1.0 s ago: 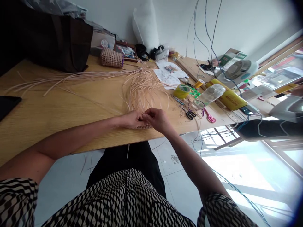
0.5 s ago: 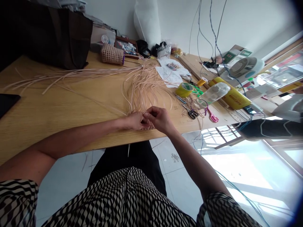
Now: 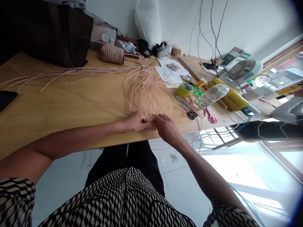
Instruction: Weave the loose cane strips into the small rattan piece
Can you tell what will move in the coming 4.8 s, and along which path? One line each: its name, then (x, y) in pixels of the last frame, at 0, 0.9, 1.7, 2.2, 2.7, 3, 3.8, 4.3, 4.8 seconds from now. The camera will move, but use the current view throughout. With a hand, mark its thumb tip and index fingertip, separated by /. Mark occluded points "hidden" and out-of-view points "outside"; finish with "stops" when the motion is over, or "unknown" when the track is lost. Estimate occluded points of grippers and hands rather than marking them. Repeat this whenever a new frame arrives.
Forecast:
small woven rattan piece with loose cane strands: (147, 124) (147, 119) (138, 113) (138, 115) (139, 113) (140, 112) (142, 115) (135, 112) (142, 113)
right hand: (154, 123)/(153, 126) (166, 118)/(167, 115) (154, 117)/(155, 110) (156, 120)/(154, 116) (155, 120)/(151, 119) (155, 119)/(151, 117) (153, 118)/(150, 111) (152, 119)/(152, 118) (155, 119)/(153, 121)

